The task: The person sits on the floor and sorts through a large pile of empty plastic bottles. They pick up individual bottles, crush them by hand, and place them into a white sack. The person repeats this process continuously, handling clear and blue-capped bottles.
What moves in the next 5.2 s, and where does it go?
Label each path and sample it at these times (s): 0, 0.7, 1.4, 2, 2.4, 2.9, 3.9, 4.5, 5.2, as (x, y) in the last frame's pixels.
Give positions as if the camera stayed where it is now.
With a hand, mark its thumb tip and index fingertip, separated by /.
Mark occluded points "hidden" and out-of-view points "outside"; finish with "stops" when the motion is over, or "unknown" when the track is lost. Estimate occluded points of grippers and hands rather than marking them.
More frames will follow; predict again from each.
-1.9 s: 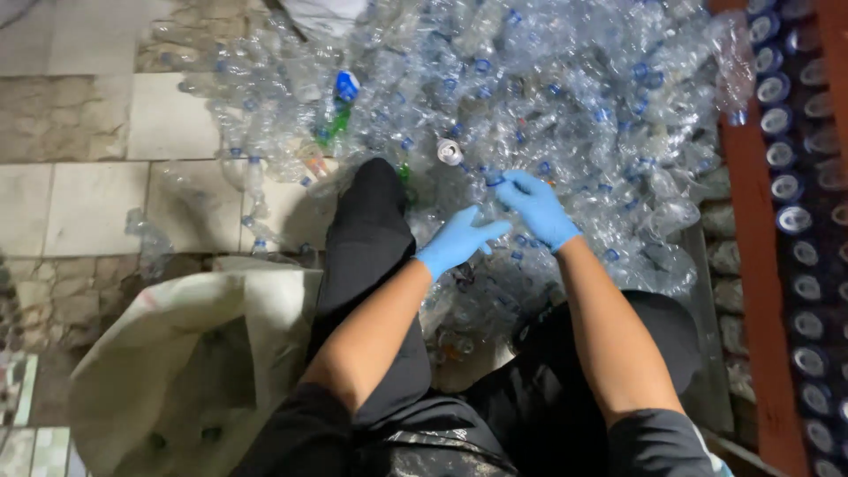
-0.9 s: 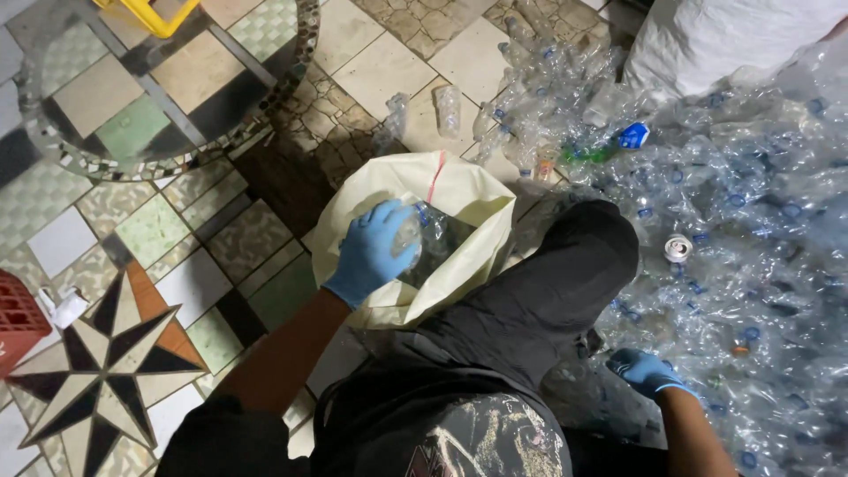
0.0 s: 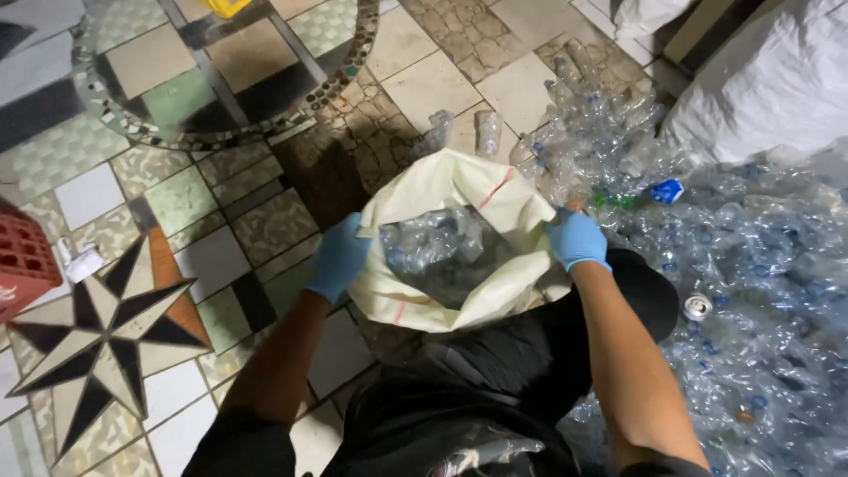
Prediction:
cream woven sack with red stripe: (450, 242) (440, 252) (475, 246) (641, 239) stops
clear plastic bottle with blue neck ring: hidden hidden hidden hidden hidden (678, 367) (775, 428) (770, 439) (763, 419)
left hand: (371, 236)/(362, 216) (353, 232)/(346, 226) (373, 228)/(355, 209) (725, 353)/(752, 308) (739, 348)/(735, 332) (750, 355)/(746, 337) (770, 434)/(787, 442) (773, 444)/outside (806, 464)/(784, 460)
right hand: (551, 223)/(556, 217) (551, 225)/(552, 203) (619, 233)/(637, 202) (807, 430)/(815, 422) (694, 417)/(699, 407) (670, 376)/(689, 388) outside outside (804, 392)/(811, 404)

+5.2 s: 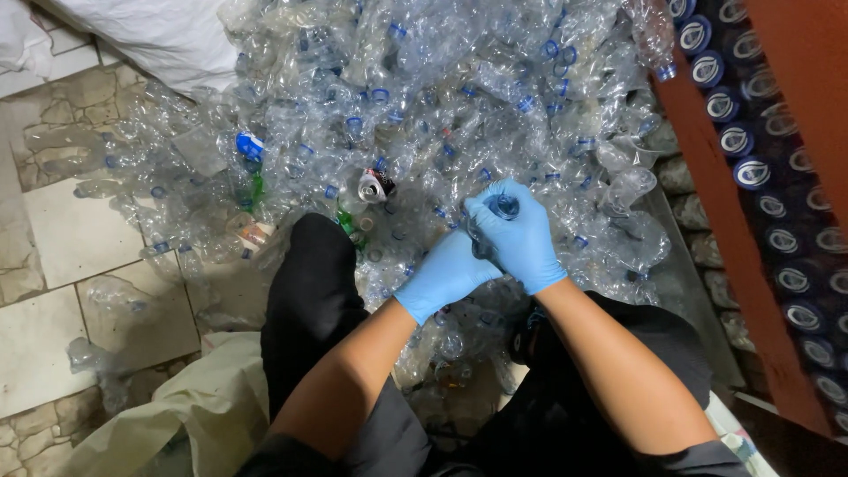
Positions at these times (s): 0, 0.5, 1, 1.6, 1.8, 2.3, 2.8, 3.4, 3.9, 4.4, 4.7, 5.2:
clear plastic bottle with blue neck ring: (488, 236) (498, 307) (488, 261) (502, 243) (506, 241) (480, 244) (471, 241) (267, 339) outside hidden hidden hidden
left hand: (525, 265)/(520, 267) (499, 308)/(514, 318) (512, 292)/(504, 273) (492, 265)/(514, 231) (506, 283)/(512, 224) (490, 266)/(483, 240) (475, 258)/(465, 237) (272, 376)/(226, 338) outside (298, 426)/(237, 385) (397, 239)/(374, 214) (419, 223)/(402, 218)
right hand: (465, 204)/(479, 202) (513, 307)/(485, 293) (473, 242)/(476, 234) (502, 206)/(508, 199) (501, 207)/(507, 200) (488, 215)/(493, 214) (476, 209)/(479, 205) (421, 273)/(401, 227) (459, 277)/(460, 257) (459, 291)/(461, 273) (466, 286)/(469, 260) (442, 253)/(444, 235)

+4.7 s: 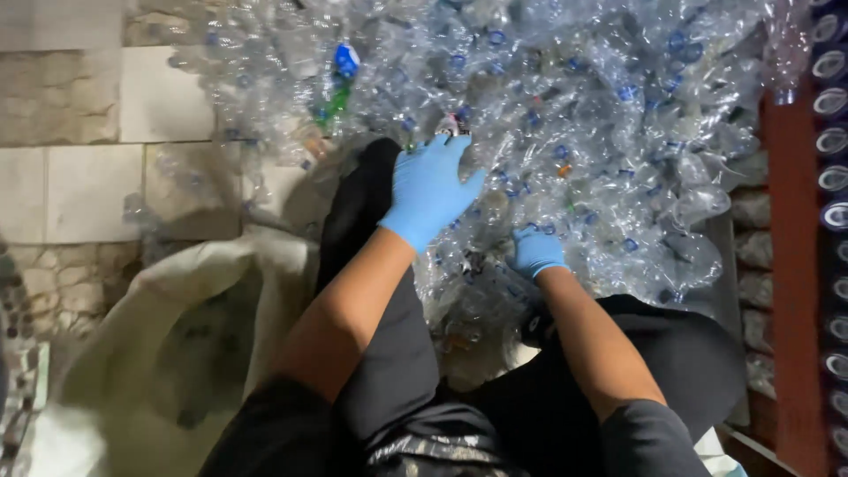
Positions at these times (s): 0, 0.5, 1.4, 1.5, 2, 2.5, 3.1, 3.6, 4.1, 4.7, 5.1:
yellowish clear plastic bottle: hidden (493, 184) (548, 168) (528, 160) (533, 224) (550, 195) (535, 245) (571, 190) (536, 194) (562, 250) (558, 223)
left hand: (482, 174)/(467, 145) (499, 171)/(483, 162) (569, 204)/(547, 204) (561, 183)/(547, 182) (526, 238)/(554, 253) (565, 241)/(571, 215) (554, 238)/(538, 307) (581, 237)/(578, 208) (559, 234)/(552, 232) (534, 265)/(543, 277) (562, 241)/(561, 244)
right hand: (506, 256)/(516, 234) (494, 218)/(500, 202) (558, 207)/(577, 151) (548, 214)/(564, 163) (578, 197)/(554, 123) (544, 179)/(563, 144) (593, 200)/(515, 156) (598, 100)/(583, 123) (522, 136)/(533, 154) (659, 176)/(557, 190) (637, 129)/(561, 188)

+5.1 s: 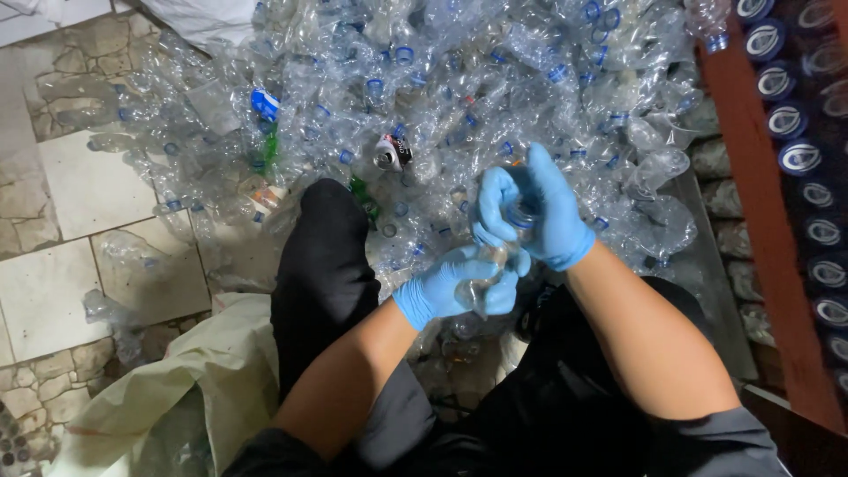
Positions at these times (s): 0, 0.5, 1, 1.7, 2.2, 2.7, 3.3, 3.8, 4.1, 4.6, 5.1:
yellowish clear plastic bottle: (498, 252) (465, 229) (470, 251) (183, 420) outside hidden hidden hidden hidden hidden hidden
cloudy plastic bottle with blue neck ring: hidden hidden hidden hidden hidden hidden hidden (454, 242) (453, 250) (497, 300) (504, 240)
left hand: (505, 272)/(506, 273) (490, 248)/(483, 254) (484, 262)/(475, 260) outside/(206, 447) outside (317, 407)/(278, 360) (479, 247)/(475, 232) (462, 242)/(454, 226) (454, 288)/(458, 225) (502, 357)/(498, 351) (534, 286)/(511, 260)
right hand: (546, 148)/(486, 223) (447, 169)/(448, 189) (461, 199)/(453, 207) (469, 220)/(472, 213) (481, 275)/(477, 261) (463, 295)/(461, 268) (468, 302)/(453, 289) (466, 294)/(465, 296) (466, 268)/(472, 260) (505, 296)/(490, 242) (494, 214)/(500, 193)

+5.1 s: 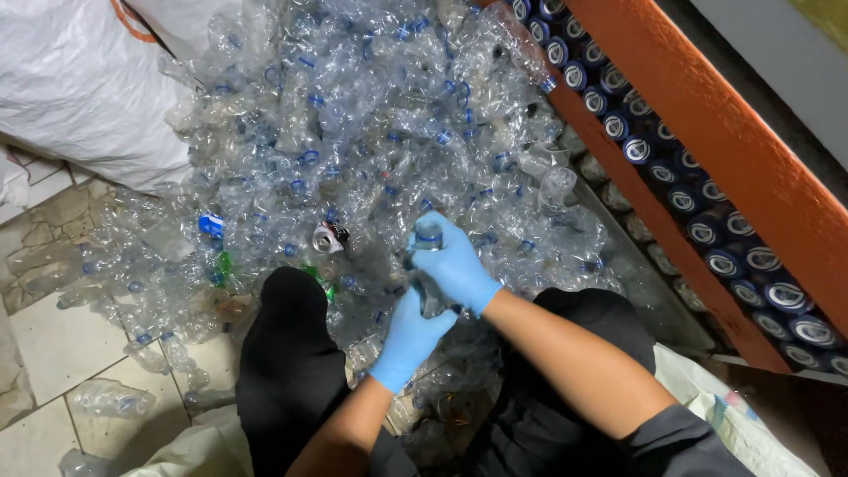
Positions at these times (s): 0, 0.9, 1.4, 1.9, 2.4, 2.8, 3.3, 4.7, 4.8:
cloudy plastic bottle with blue neck ring: (427, 276) (407, 330) (427, 256) (425, 293) (435, 342) (447, 385) (424, 285) (437, 375) (439, 377)
left hand: (467, 309)/(445, 292) (426, 370)/(443, 364) (433, 304)/(398, 241) (427, 361)/(451, 323) (449, 406)/(483, 384) (456, 456)/(495, 450) (444, 340)/(432, 325) (445, 438)/(446, 431) (452, 448)/(454, 436)
right hand: (411, 256)/(410, 237) (418, 317)/(401, 297) (418, 219)/(430, 205) (417, 291)/(408, 264) (444, 347)/(427, 328) (452, 372)/(438, 369) (408, 271)/(403, 258) (437, 396)/(427, 375) (437, 395)/(426, 376)

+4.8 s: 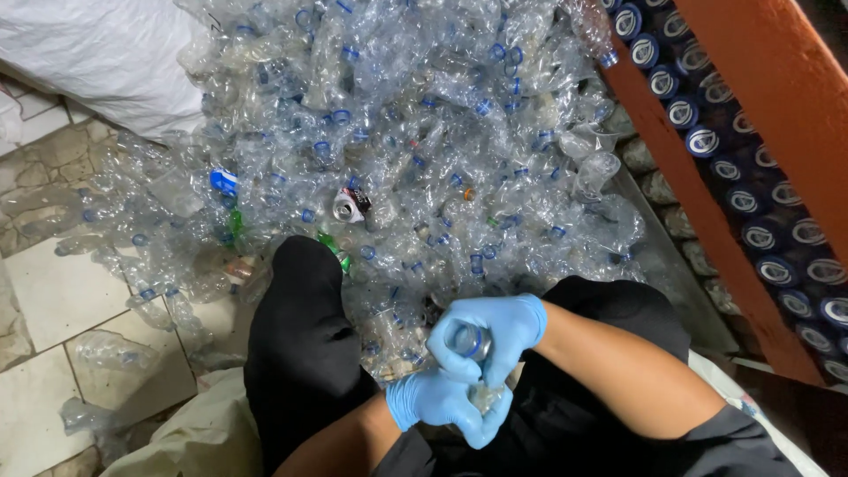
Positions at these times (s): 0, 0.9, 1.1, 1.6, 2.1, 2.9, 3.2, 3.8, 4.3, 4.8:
cloudy plastic bottle with blue neck ring: (480, 371) (445, 237) (448, 267) (490, 372) (459, 320) outside outside hidden hidden hidden
left hand: (484, 442)/(485, 429) (444, 269)/(435, 231) (464, 309)/(449, 313) (479, 445)/(498, 442) (466, 360)/(477, 354) outside outside (390, 304)/(389, 277) (419, 265)/(415, 251) (422, 267)/(414, 265)
right hand: (489, 396)/(471, 371) (448, 201)/(457, 194) (428, 268)/(422, 244) (501, 392)/(487, 377) (477, 338)/(449, 321) (423, 306)/(418, 286) (444, 288)/(433, 272) (463, 294)/(466, 280) (431, 315)/(433, 290) (445, 261)/(441, 245)

